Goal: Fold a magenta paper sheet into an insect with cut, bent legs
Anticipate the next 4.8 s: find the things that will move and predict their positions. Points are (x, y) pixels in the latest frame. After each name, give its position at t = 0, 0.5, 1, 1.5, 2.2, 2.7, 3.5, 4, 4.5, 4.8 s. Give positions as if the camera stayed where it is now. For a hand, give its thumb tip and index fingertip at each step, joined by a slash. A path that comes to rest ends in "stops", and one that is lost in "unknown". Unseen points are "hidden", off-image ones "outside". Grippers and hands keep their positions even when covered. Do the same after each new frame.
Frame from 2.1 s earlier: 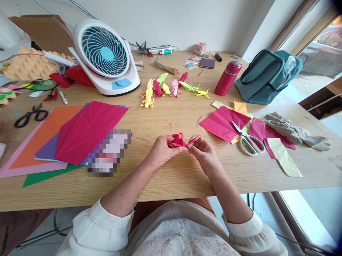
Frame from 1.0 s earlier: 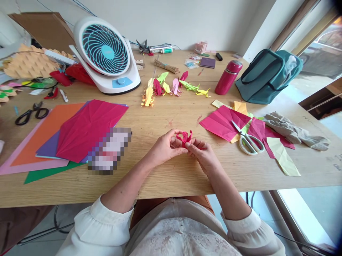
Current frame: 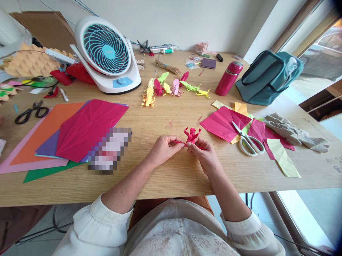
magenta origami insect: (192, 137) (193, 137) (191, 139) (190, 139) (185, 131) (181, 130) (184, 129) (185, 129) (190, 124) (187, 126)
left hand: (185, 145)/(186, 146) (187, 143)/(186, 148) (187, 147)/(187, 148) (186, 146)/(185, 148) (182, 139)/(182, 141) (177, 138)/(173, 140) (180, 138)/(178, 141) (180, 137)/(176, 140) (171, 128)/(173, 127) (178, 137)/(181, 132)
right hand: (186, 142)/(189, 146) (186, 143)/(189, 146) (185, 145)/(188, 147) (184, 145)/(186, 145) (180, 137)/(184, 140) (177, 135)/(181, 138) (180, 135)/(184, 139) (182, 134)/(187, 138) (185, 130)/(191, 134) (184, 131)/(188, 135)

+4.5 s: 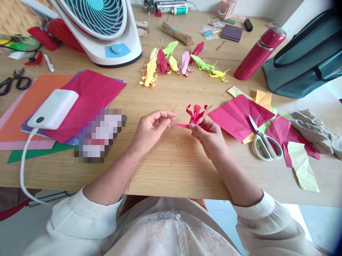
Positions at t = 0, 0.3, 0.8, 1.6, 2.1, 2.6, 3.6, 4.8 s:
magenta origami insect: (196, 116) (192, 118) (191, 117) (178, 130) (181, 134) (184, 125) (190, 121) (183, 129)
left hand: (172, 119)/(174, 117) (178, 130)/(184, 125) (181, 129)/(180, 124) (182, 129)/(177, 129) (186, 141)/(187, 135) (184, 128)/(178, 127) (183, 129)/(179, 130) (184, 135)/(181, 132)
right hand: (189, 124)/(196, 128) (187, 125)/(192, 129) (185, 126)/(191, 129) (182, 133)/(181, 130) (185, 138)/(176, 120) (190, 129)/(183, 127) (181, 131)/(180, 132) (179, 138)/(181, 141)

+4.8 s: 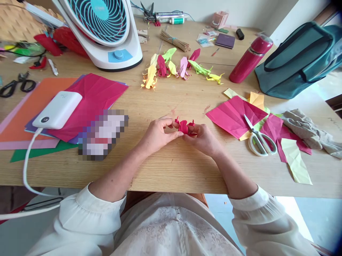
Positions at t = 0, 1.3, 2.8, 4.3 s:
magenta origami insect: (183, 127) (188, 118) (171, 121) (176, 125)
left hand: (185, 133)/(181, 130) (182, 129)/(181, 120) (180, 130)/(177, 132) (178, 136)/(174, 139)
right hand: (180, 135)/(181, 139) (187, 122)/(190, 126) (187, 125)/(185, 126) (185, 138)/(180, 139)

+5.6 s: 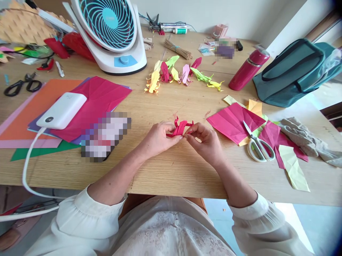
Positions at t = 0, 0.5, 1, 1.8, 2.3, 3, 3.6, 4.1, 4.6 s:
left hand: (182, 136)/(180, 139) (181, 136)/(180, 137) (182, 135)/(181, 137) (181, 135)/(179, 137) (183, 137)/(182, 139) (183, 135)/(178, 139) (181, 133)/(178, 138) (183, 134)/(180, 137) (181, 129)/(183, 131)
right hand: (185, 135)/(187, 137) (183, 134)/(187, 133) (183, 134)/(187, 126) (189, 134)/(180, 131) (188, 135)/(181, 133) (186, 134)/(185, 136) (182, 134)/(183, 133) (185, 131)/(188, 138) (187, 130)/(188, 135)

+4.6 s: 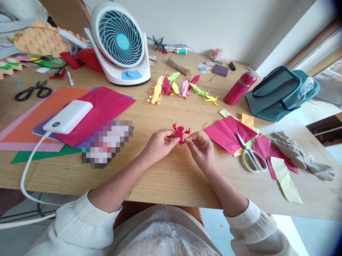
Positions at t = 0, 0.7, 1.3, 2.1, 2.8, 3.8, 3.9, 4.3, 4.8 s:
magenta origami insect: (180, 134) (178, 131) (178, 132) (178, 132) (184, 134) (186, 136) (187, 136) (190, 132) (187, 134)
right hand: (185, 139)/(187, 144) (183, 140)/(182, 140) (181, 140)/(184, 144) (178, 142)/(182, 144) (180, 140)/(185, 142) (180, 140)/(186, 142) (181, 140)/(186, 141) (186, 139)/(189, 138) (183, 142)/(185, 141)

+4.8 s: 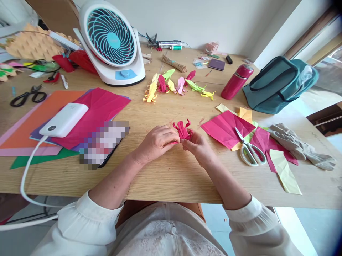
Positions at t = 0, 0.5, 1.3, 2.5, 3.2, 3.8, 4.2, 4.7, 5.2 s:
left hand: (178, 141)/(179, 144) (178, 141)/(180, 138) (172, 138)/(173, 141) (172, 137)/(174, 142) (170, 135)/(172, 137) (170, 135)/(172, 138) (172, 136)/(173, 139) (172, 139)/(178, 140) (175, 140)/(178, 142)
right hand: (178, 139)/(181, 138) (182, 136)/(186, 138) (175, 138)/(182, 142) (178, 135)/(178, 138) (185, 131)/(175, 137) (188, 124)/(174, 138) (180, 132)/(178, 139) (179, 137)/(180, 141) (180, 136)/(179, 141)

